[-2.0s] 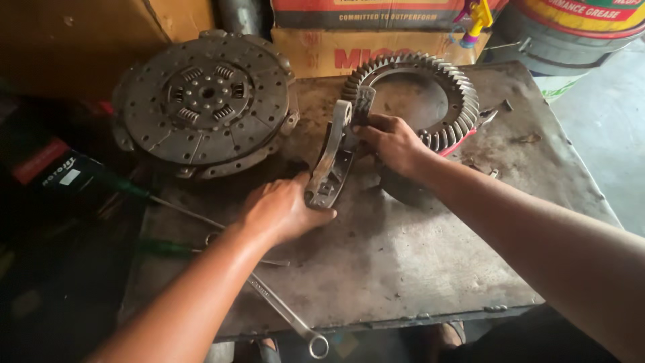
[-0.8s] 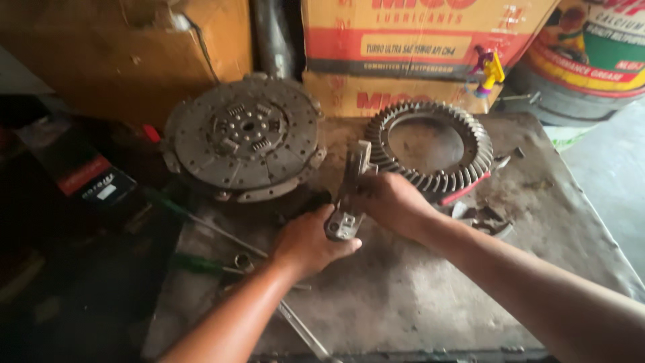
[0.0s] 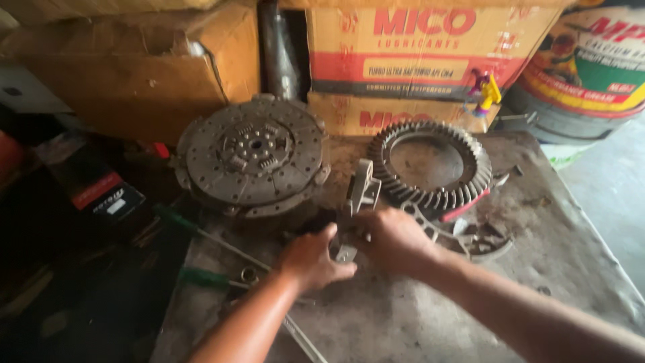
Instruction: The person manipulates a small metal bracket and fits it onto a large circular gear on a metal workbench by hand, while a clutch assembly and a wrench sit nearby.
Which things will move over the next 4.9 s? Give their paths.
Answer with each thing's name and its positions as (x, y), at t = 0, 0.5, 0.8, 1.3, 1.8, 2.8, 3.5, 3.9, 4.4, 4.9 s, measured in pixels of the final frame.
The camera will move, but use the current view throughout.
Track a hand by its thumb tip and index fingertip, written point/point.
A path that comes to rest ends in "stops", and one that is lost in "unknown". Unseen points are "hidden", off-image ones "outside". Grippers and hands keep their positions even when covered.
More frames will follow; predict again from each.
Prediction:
curved silver metal brake shoe bracket: (354, 210) (353, 212) (345, 213) (341, 213) (335, 208) (346, 220) (345, 226) (345, 222) (345, 233) (344, 228)
small flat dark metal bar: (346, 220) (349, 206) (371, 181) (371, 184) (361, 183) (358, 177) (343, 191) (347, 189) (337, 202) (346, 198)
left hand: (354, 268)/(330, 223) (355, 265)/(334, 229) (351, 242)/(315, 210) (346, 237)/(313, 206) (339, 232)/(300, 199) (354, 250)/(323, 223) (356, 260)/(331, 236) (351, 262)/(316, 225) (358, 270)/(319, 213) (349, 267)/(328, 224)
right hand: (350, 232)/(349, 225) (352, 222)/(352, 213) (363, 208)/(362, 200) (363, 211)/(361, 208) (355, 208)/(355, 200) (350, 203)/(350, 200) (342, 219)/(341, 208) (342, 218)/(346, 209) (339, 229)/(341, 219) (341, 222)/(344, 214)

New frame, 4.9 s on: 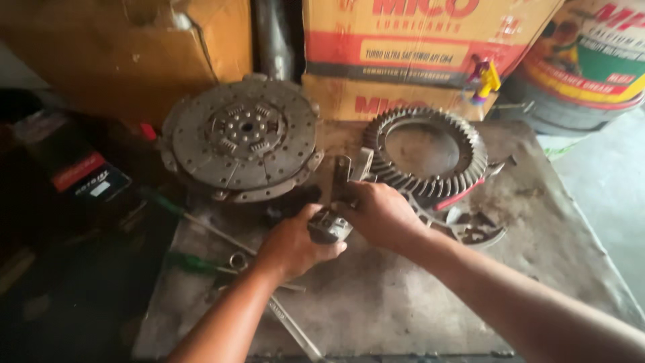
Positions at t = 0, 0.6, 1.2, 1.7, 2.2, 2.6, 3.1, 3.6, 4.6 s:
small flat dark metal bar: (342, 179) (333, 180) (336, 180) (327, 193) (332, 189) (338, 190) (335, 183) (335, 189) (335, 195)
right hand: (336, 204)/(339, 196) (331, 207)/(335, 200) (331, 208)/(338, 202) (325, 214)/(329, 207) (332, 210)/(338, 205) (338, 209)/(339, 202) (340, 204)/(341, 198) (335, 210)/(340, 204) (338, 213)/(345, 206)

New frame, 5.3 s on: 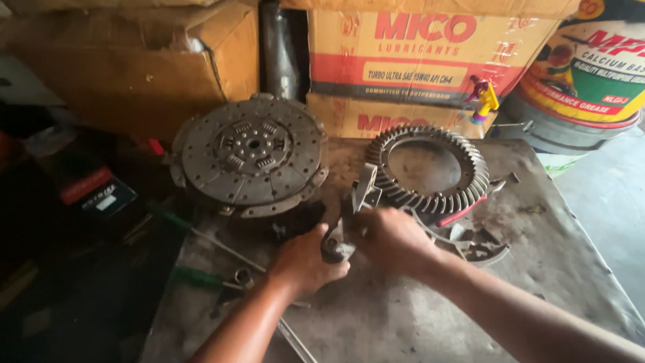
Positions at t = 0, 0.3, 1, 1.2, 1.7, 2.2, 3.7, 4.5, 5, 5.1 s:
small flat dark metal bar: (348, 210) (345, 205) (347, 200) (362, 193) (381, 183) (380, 198) (363, 211) (367, 208) stops
left hand: (348, 267)/(329, 238) (349, 270)/(328, 236) (350, 268)/(324, 225) (349, 270)/(329, 233) (345, 269)/(326, 242) (350, 275)/(349, 220) (347, 250)/(333, 233) (351, 227)/(334, 224) (352, 225)/(340, 226) (351, 225)/(340, 228)
right hand: (350, 236)/(351, 229) (347, 229)/(348, 219) (349, 222)/(348, 215) (362, 211)/(361, 207) (372, 200)/(375, 195) (376, 215)/(373, 209) (364, 223)/(367, 220) (369, 224)/(361, 216) (370, 222)/(365, 215) (370, 223)/(367, 219)

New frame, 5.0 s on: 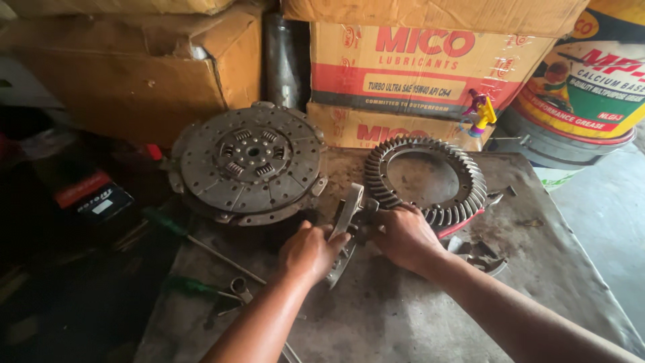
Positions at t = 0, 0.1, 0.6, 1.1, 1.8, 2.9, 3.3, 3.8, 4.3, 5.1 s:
left hand: (347, 234)/(335, 235) (346, 234)/(335, 237) (343, 234)/(335, 240) (342, 238)/(324, 252) (342, 239)/(325, 250) (342, 240)/(332, 246) (340, 239)/(333, 248) (344, 239)/(323, 250) stops

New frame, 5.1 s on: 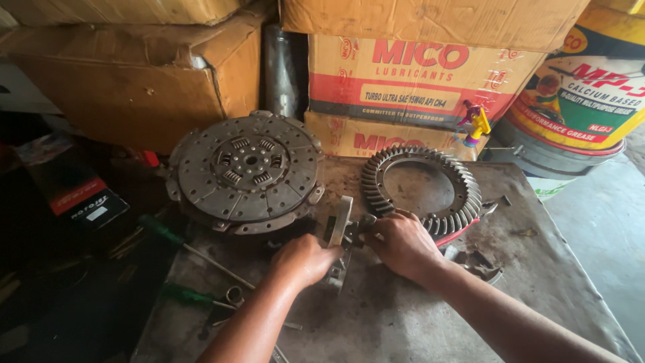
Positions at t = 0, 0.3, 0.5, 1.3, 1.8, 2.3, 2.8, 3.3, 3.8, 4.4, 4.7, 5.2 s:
left hand: (342, 249)/(324, 257) (345, 251)/(324, 257) (345, 254)/(324, 259) (348, 249)/(321, 251) (344, 248)/(320, 254) (305, 149)/(292, 137) (305, 182)/(290, 178) (303, 196)/(290, 194) (301, 200)/(289, 198) (290, 189)/(283, 188) (253, 163)/(258, 153) (345, 235)/(309, 205)
right hand: (367, 238)/(369, 234) (367, 240)/(366, 234) (366, 242)/(364, 238) (364, 240)/(368, 236) (361, 231)/(359, 224) (362, 236)/(368, 234) (360, 238)/(365, 236) (359, 238)/(361, 234) (360, 237)/(362, 234) (362, 238)/(364, 234) (362, 238)/(362, 232) (356, 241)/(358, 236)

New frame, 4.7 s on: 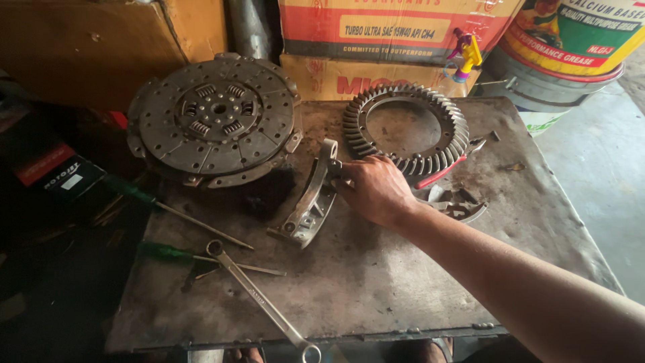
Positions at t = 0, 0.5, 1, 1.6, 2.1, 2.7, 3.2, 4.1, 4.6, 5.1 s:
curved silver metal brake shoe bracket: (315, 195) (315, 195) (316, 180) (320, 182) (319, 178) (319, 184) (319, 181) stops
left hand: (192, 96)/(202, 87) (318, 181)/(280, 153) (319, 203)/(305, 195) (322, 194)/(296, 196) (318, 189)/(302, 198) (315, 195)/(303, 200) (317, 194)/(303, 197) (315, 188)/(305, 192) stops

